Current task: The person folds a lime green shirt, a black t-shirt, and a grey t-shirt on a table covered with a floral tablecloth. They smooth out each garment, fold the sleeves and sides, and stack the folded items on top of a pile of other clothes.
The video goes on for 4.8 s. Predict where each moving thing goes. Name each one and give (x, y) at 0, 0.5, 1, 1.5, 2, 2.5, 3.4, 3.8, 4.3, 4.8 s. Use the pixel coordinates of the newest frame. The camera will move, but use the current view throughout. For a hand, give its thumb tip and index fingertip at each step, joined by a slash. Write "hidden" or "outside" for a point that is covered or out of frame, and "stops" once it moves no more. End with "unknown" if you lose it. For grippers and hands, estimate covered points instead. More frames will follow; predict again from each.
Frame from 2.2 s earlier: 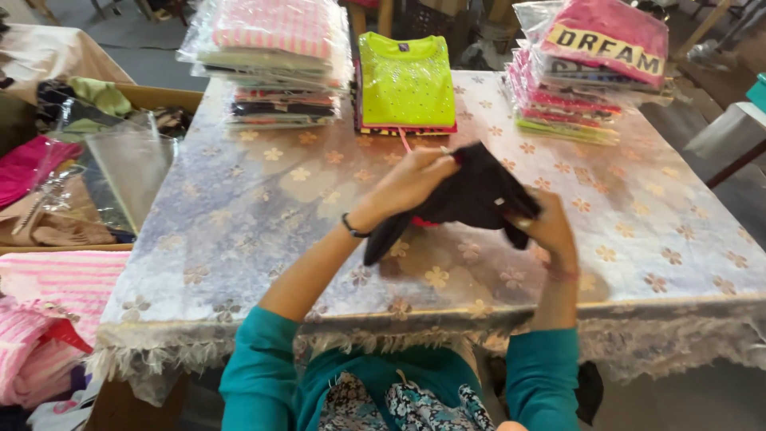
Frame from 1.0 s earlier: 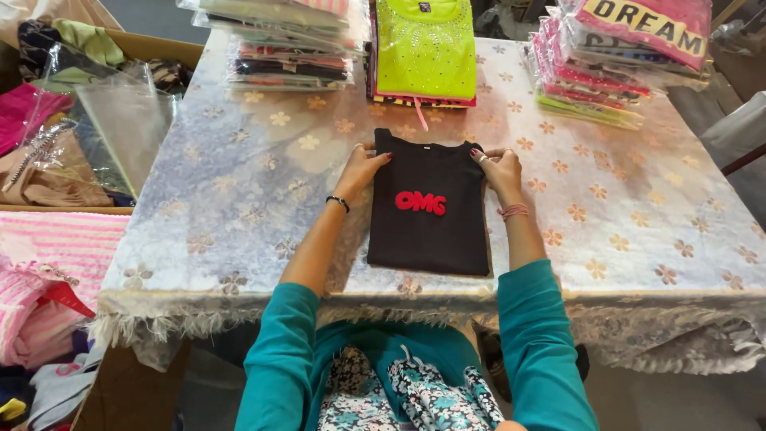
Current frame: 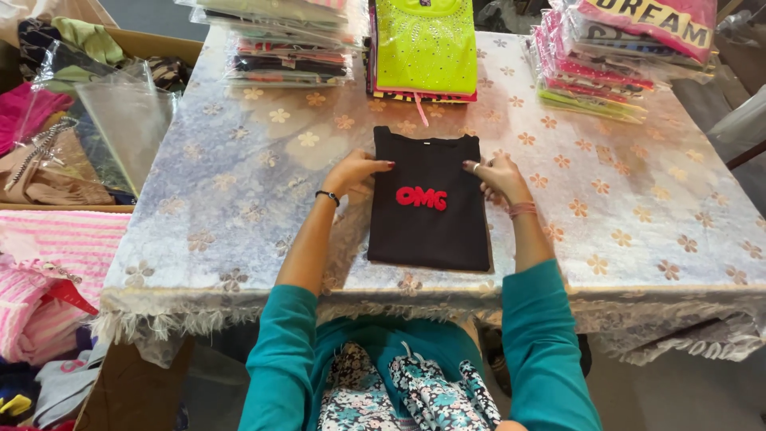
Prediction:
black OMG t-shirt: (429, 201) (428, 193) (423, 182) (425, 9) (410, 28) (429, 21) stops
left hand: (391, 163)/(382, 167) (394, 170)/(372, 119) (392, 166)/(390, 126) outside (398, 51)/(382, 21) (393, 107)/(365, 74) (165, 144)/(128, 144) outside outside outside
right hand: (466, 161)/(484, 182) (455, 165)/(475, 147) (458, 172)/(461, 135) outside (447, 51)/(458, 22) (449, 115)/(472, 87) (453, 141)/(462, 120) (454, 150)/(465, 131) (463, 154)/(474, 134) (467, 153)/(479, 131)

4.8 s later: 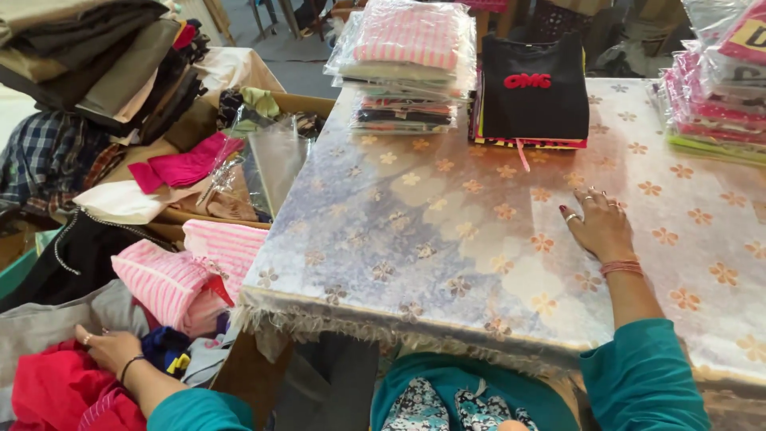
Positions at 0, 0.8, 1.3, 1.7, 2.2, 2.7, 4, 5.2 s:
grey printed t-shirt: (66, 323) (69, 304) (360, 196) (425, 226) (519, 199) (502, 195) (503, 179) (503, 228)
left hand: (106, 331)/(76, 325) (56, 295)/(47, 300) (484, 225)/(483, 224) (500, 225)/(497, 188) (427, 176)/(435, 167) (381, 149)/(370, 136) (407, 163)/(397, 138) (376, 172)/(357, 163)
right hand: (562, 210)/(577, 188) (561, 209)/(575, 187) (549, 202)/(552, 190) (561, 185)/(554, 183) (683, 181)/(688, 175) (688, 166)/(692, 165) (652, 186)/(646, 184) (664, 201)/(677, 213)

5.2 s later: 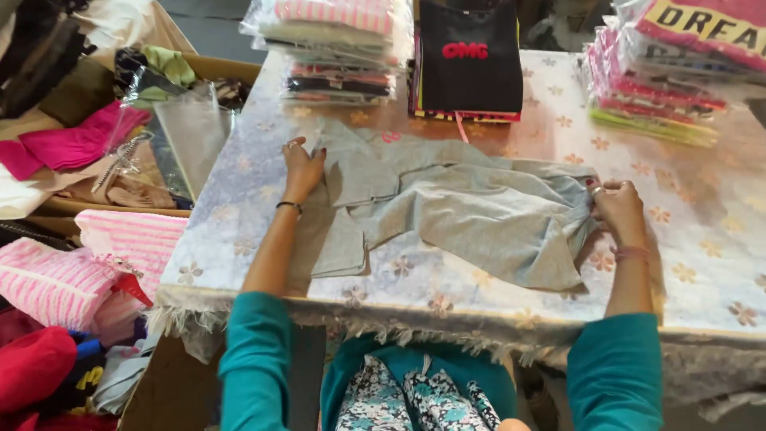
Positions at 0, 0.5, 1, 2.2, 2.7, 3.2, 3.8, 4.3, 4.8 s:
grey printed t-shirt: (449, 206) (432, 209) (428, 237) (436, 226) (429, 225) (436, 207) (441, 201) (440, 192) (435, 190)
left hand: (323, 149)/(302, 139) (300, 239)/(288, 241) (291, 220)/(270, 212) (330, 144)/(314, 154) (331, 139)/(334, 149) (305, 104)/(322, 101) (363, 114)/(346, 90) (328, 189)/(311, 163) (304, 248)/(285, 242)
right hand: (591, 180)/(601, 191) (540, 278)/(557, 257) (619, 264)/(635, 260) (538, 176)/(551, 161) (558, 160)/(581, 148) (575, 147)/(576, 144) (503, 147)/(525, 122) (581, 203)/(604, 182) (591, 245)/(607, 248)

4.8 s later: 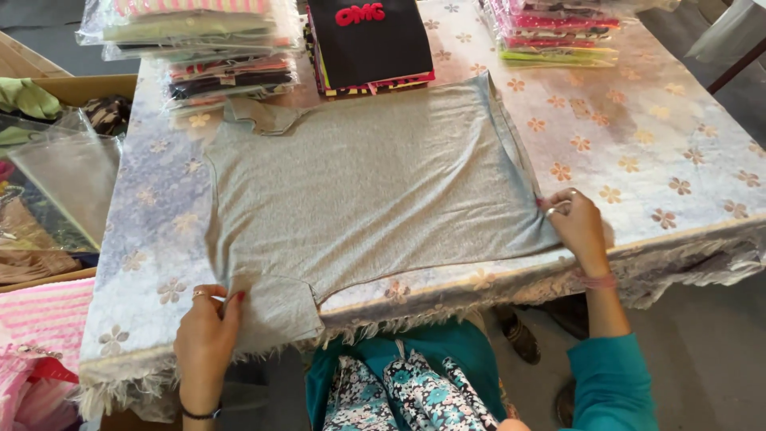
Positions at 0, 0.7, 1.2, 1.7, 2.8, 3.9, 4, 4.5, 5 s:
grey printed t-shirt: (371, 192) (377, 199) (382, 202) (381, 200) (387, 201) (383, 172) (383, 171) (390, 169) (384, 167)
left hand: (240, 298)/(217, 296) (350, 245)/(339, 203) (319, 181)/(304, 152) (322, 204)/(303, 165) (224, 309)/(241, 298) (266, 212)/(242, 205) (292, 219)/(266, 205) (267, 182)/(257, 168) (249, 164)/(255, 158)
right hand: (539, 209)/(554, 207) (473, 221)/(470, 195) (508, 171)/(522, 144) (529, 190)/(514, 180) (587, 227)/(562, 221) (530, 177)/(533, 158) (496, 175)/(498, 161) (478, 174)/(478, 155) (487, 172)/(487, 166)

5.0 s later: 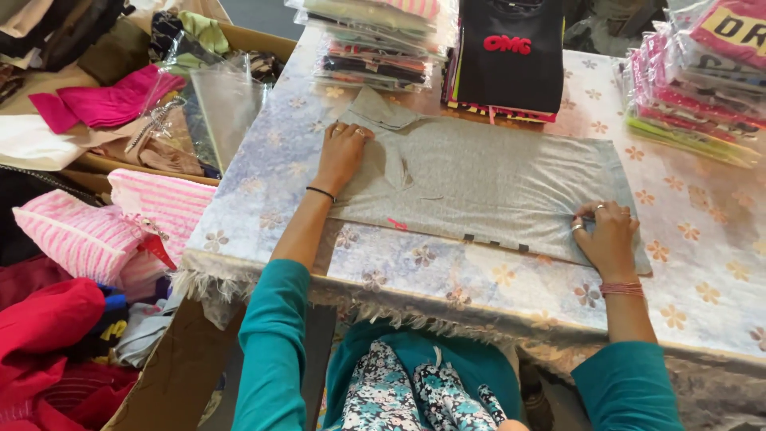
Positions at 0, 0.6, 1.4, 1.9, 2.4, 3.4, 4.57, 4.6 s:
grey printed t-shirt: (479, 183) (476, 186) (473, 179) (462, 177) (454, 180) (460, 190) stops
left hand: (363, 141)/(370, 138) (397, 174)/(394, 155) (414, 192)/(404, 155) (391, 120)/(385, 110) (360, 105)/(368, 99) (356, 166)/(352, 161) (336, 118)/(324, 123) (335, 116)/(324, 121)
right hand: (578, 221)/(580, 215) (580, 223)/(583, 217) (548, 221)/(560, 194) (576, 155)/(586, 148) (575, 135)/(572, 114) (611, 200)/(605, 200) (539, 175)/(550, 156) (539, 175)/(550, 157)

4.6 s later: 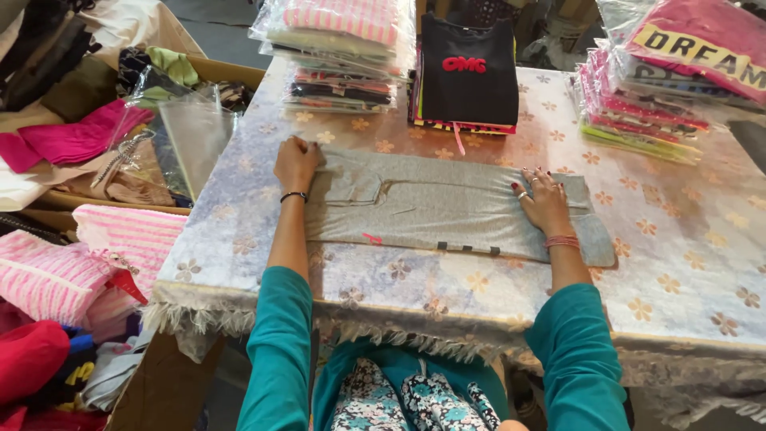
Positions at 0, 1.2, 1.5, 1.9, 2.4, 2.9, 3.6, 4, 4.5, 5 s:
left hand: (314, 143)/(303, 148) (352, 213)/(350, 195) (356, 211)/(356, 197) (353, 205)/(351, 200) (360, 182)/(352, 186) (383, 189)/(368, 153) (407, 206)/(398, 167) stops
right hand: (516, 189)/(524, 170) (513, 189)/(523, 171) (512, 189)/(523, 171) (513, 188)/(524, 170) (514, 189)/(525, 171) (515, 190)/(525, 172) (542, 185)/(565, 168) (553, 187)/(577, 173) (585, 192)/(608, 202) (583, 197)/(597, 203)

